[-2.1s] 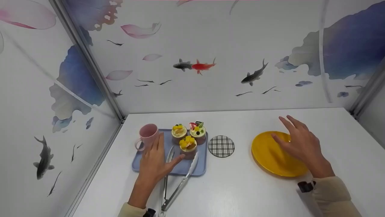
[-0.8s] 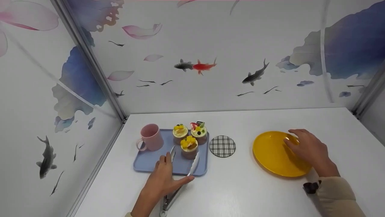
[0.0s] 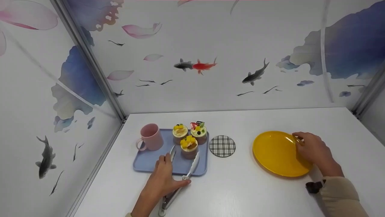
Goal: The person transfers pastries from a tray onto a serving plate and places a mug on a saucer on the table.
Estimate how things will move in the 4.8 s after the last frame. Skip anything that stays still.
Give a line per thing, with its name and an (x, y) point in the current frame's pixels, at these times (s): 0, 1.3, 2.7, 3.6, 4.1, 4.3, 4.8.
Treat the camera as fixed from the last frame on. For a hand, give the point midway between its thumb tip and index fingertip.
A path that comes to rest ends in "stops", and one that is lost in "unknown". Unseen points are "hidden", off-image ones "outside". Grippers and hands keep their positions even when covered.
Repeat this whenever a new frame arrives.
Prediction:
metal tongs: (177, 178) (175, 169) (173, 165) (172, 165) stops
left hand: (183, 166) (182, 163) (181, 161) (179, 161) stops

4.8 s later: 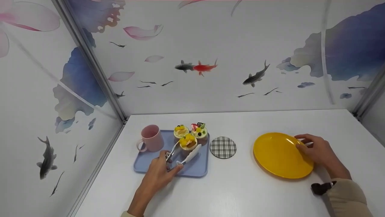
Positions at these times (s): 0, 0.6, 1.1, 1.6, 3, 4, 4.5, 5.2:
metal tongs: (172, 163) (175, 161) (181, 159) (187, 158) (207, 151) (221, 149) (228, 149) (237, 148)
cupcake topped with yellow mango chunks: (188, 145) (192, 141) (198, 138) (205, 137) (225, 130) (240, 130) (247, 131) (255, 131)
left hand: (180, 159) (184, 157) (190, 154) (195, 153) (215, 146) (229, 145) (235, 145) (243, 145)

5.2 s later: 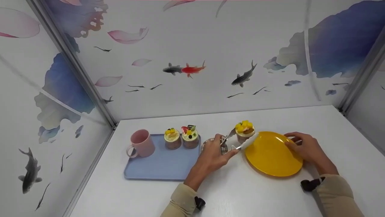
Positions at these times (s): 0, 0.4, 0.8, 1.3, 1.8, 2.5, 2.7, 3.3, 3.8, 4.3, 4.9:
metal tongs: (227, 149) (231, 148) (234, 148) (239, 147) (242, 146) (249, 147) (250, 146) (254, 146) (252, 147) (250, 148) (245, 148)
cupcake topped with yellow mango chunks: (245, 131) (249, 132) (252, 131) (256, 132) (259, 131) (266, 133) (268, 134) (273, 137) (273, 139) stops
left hand: (234, 145) (238, 145) (240, 144) (245, 145) (248, 144) (254, 144) (256, 145) (260, 145) (258, 146) (257, 148) (251, 149)

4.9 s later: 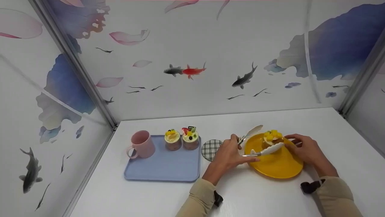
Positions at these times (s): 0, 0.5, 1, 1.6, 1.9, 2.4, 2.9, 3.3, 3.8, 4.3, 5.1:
metal tongs: (245, 149) (237, 150) (227, 150) (218, 152) (213, 152) (204, 153) (196, 153) (188, 151) (181, 150) stops
left hand: (251, 151) (243, 149) (236, 149) (227, 149) (221, 149) (211, 151) (202, 149) (193, 148) (186, 144) (185, 146) (186, 147)

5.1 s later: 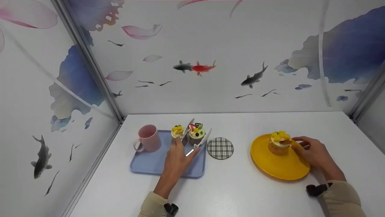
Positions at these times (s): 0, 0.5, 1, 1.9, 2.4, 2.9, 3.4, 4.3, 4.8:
cupcake topped with strawberry and mixed fruit: (197, 134) (197, 134) (197, 134) (197, 134) (197, 134) (197, 135) (197, 135) (198, 133) (204, 132)

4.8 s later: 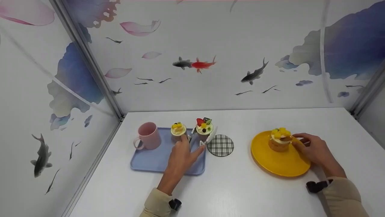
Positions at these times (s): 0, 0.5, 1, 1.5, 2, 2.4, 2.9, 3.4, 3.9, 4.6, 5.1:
metal tongs: (195, 142) (200, 144) (206, 146) (212, 148) (217, 148) (223, 147) (232, 146) (236, 146) (240, 145) (244, 144) (248, 143)
cupcake topped with strawberry and mixed fruit: (205, 130) (211, 132) (217, 134) (226, 136) (232, 135) (239, 136) (249, 137) (254, 136) (258, 136) (263, 137) (268, 138)
left hand: (199, 141) (205, 145) (210, 147) (217, 147) (221, 147) (228, 145) (237, 147) (241, 147) (245, 145) (249, 145) (253, 144)

